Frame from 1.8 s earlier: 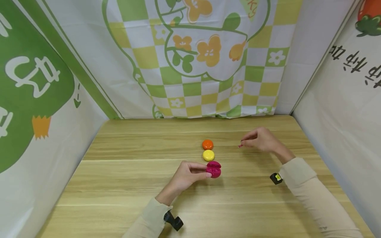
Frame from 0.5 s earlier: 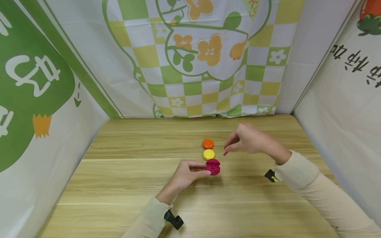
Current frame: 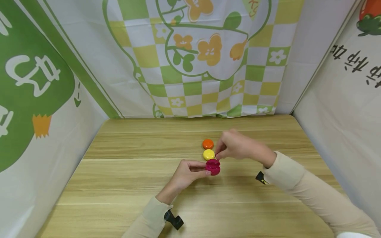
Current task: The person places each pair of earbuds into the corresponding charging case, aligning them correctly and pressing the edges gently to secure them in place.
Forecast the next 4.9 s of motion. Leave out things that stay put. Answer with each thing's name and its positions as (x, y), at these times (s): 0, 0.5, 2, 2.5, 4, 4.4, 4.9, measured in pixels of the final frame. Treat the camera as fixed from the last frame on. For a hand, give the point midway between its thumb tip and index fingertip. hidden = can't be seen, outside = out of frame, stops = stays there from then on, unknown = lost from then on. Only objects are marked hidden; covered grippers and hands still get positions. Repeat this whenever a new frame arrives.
magenta earbud: (217, 159) (211, 163) (207, 165) hidden hidden hidden hidden
right hand: (210, 158) (207, 161) (207, 164) (217, 150) (246, 145) stops

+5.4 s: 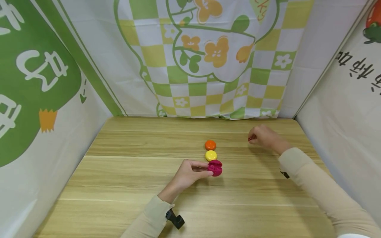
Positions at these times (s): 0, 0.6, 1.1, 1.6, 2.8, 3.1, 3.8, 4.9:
magenta earbud: (249, 139) (246, 140) (240, 141) (234, 145) (217, 160) hidden hidden hidden
right hand: (242, 141) (237, 138) (232, 138) (227, 142) (212, 159) (210, 158) (209, 160) (210, 152)

